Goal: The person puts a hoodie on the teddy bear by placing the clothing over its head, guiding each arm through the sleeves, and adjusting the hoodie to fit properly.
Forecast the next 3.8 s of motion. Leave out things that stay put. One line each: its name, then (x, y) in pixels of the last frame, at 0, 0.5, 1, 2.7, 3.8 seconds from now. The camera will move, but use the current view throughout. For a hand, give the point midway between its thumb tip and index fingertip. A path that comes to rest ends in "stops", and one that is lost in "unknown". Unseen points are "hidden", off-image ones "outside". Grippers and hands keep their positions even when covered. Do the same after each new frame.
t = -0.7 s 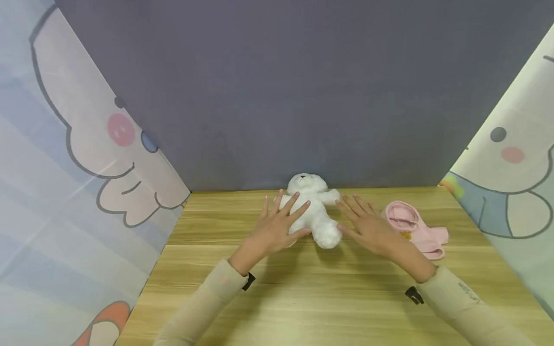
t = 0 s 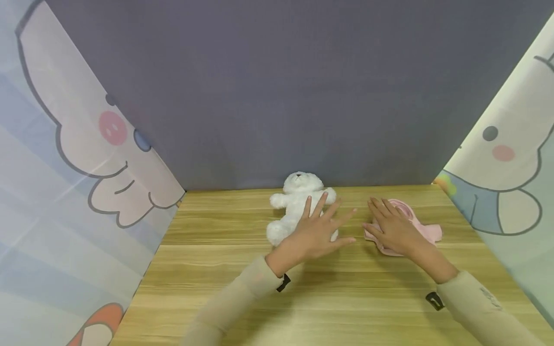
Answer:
small pink hoodie: (412, 225) (412, 225) (402, 232) (402, 230) hidden
left hand: (360, 228) (408, 259) (401, 256) (392, 239) unknown
right hand: (370, 216) (394, 232) (421, 244) (425, 243) unknown

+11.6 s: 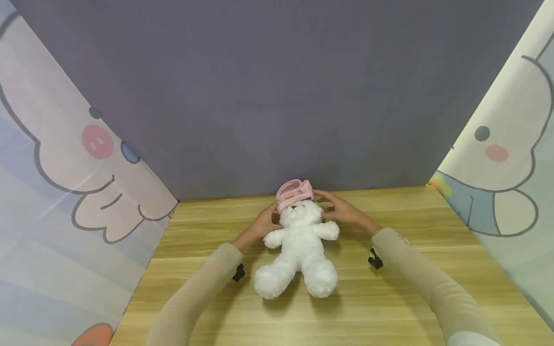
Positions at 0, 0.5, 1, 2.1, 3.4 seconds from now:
small pink hoodie: (294, 193) (302, 197) (305, 198) (306, 201) hidden
right hand: (317, 205) (319, 217) (324, 218) (323, 226) unknown

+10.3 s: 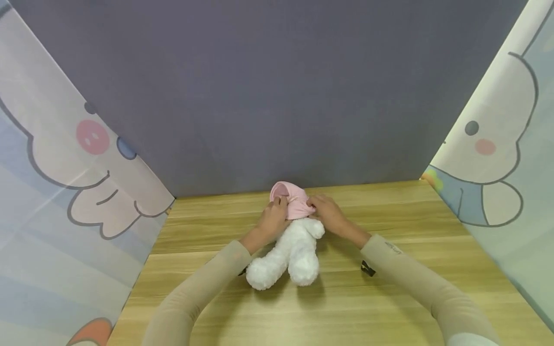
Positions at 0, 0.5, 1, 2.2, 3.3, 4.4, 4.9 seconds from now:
white teddy bear: (295, 237) (299, 236) (296, 235) (308, 234) (309, 241) (315, 244) (316, 249)
small pink hoodie: (293, 201) (296, 198) (291, 199) (295, 193) (301, 211) (304, 209) (310, 205)
left hand: (288, 212) (286, 211) (279, 225) (295, 211) (300, 204) (304, 207) (305, 205)
right hand: (310, 215) (320, 211) (313, 212) (302, 204) (309, 225) (312, 226) (295, 233)

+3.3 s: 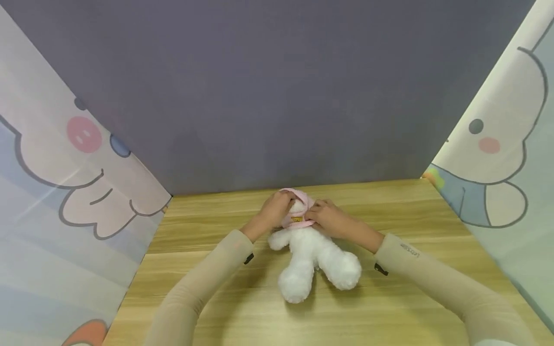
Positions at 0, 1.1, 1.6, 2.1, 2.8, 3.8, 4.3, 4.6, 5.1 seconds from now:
white teddy bear: (308, 241) (314, 244) (315, 250) (316, 242) (310, 243) (314, 242) (316, 245) (300, 239) (292, 242)
small pink hoodie: (299, 210) (303, 208) (309, 205) (304, 217) (307, 212) (296, 201) (300, 204) (291, 206) (288, 205)
left hand: (299, 203) (303, 207) (304, 205) (301, 211) (295, 211) (301, 227) (311, 231) (275, 232) (280, 210)
right hand: (308, 225) (311, 226) (294, 233) unknown

